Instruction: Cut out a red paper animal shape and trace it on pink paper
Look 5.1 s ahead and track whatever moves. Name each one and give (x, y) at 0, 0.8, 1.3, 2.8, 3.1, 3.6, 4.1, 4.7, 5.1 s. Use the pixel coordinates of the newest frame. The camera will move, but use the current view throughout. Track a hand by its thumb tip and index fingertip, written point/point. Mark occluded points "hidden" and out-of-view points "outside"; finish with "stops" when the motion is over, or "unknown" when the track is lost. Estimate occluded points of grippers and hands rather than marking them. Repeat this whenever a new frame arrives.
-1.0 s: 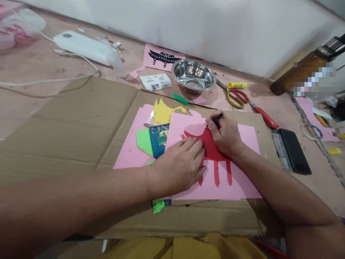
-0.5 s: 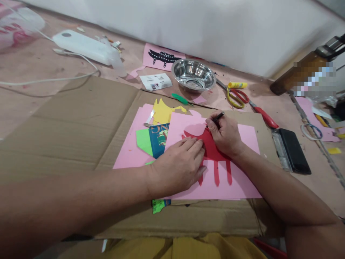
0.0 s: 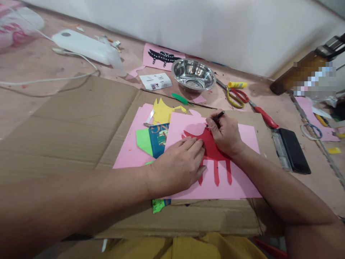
black pen: (217, 118) (217, 117) (216, 119) (215, 120) (214, 121) (213, 122) (214, 121) (213, 122) (212, 123)
right hand: (207, 119)/(208, 122) (208, 119)/(209, 122) (207, 120)/(207, 123) (206, 122)/(206, 124) (205, 123)/(205, 126) (204, 124)/(204, 127) (205, 122)/(205, 125) (204, 124)/(204, 127) (202, 126)/(203, 127)

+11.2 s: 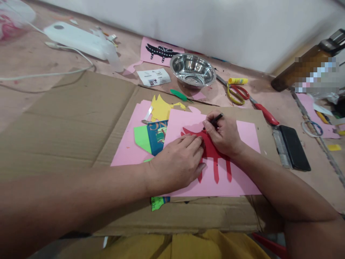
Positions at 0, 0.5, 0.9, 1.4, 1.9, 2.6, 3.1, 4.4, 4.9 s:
right hand: (204, 122)/(205, 125) (201, 125)/(202, 128) (202, 125)/(203, 127) (203, 124)/(204, 127) (202, 125)/(203, 127) (204, 124)/(205, 126) (207, 116)/(210, 119) unknown

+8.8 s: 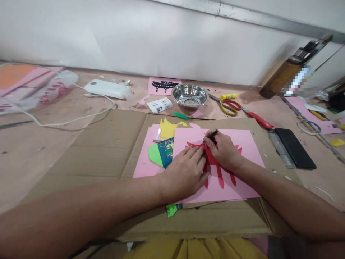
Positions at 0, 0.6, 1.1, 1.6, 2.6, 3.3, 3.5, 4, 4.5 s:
black pen: (211, 135) (210, 136) (208, 137) (208, 137) (207, 137) (205, 137) (204, 137) stops
left hand: (208, 172)/(206, 158) (208, 172)/(206, 160) (208, 171)/(206, 160) (208, 171)/(205, 160) (208, 171)/(204, 164) stops
right hand: (205, 138)/(204, 141) (204, 139)/(203, 141) (203, 139)/(202, 142) (202, 139)/(201, 141) (201, 139)/(200, 142) (199, 139)/(198, 142) (198, 140)/(197, 141) stops

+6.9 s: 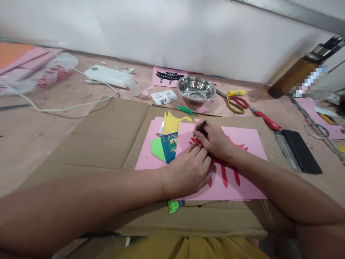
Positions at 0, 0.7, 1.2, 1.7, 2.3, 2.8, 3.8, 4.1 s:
black pen: (201, 127) (222, 126) (220, 128) stops
left hand: (212, 172)/(207, 163) (213, 170)/(210, 157) stops
right hand: (195, 132)/(197, 135) (214, 130)/(215, 131) (214, 129)/(213, 131) stops

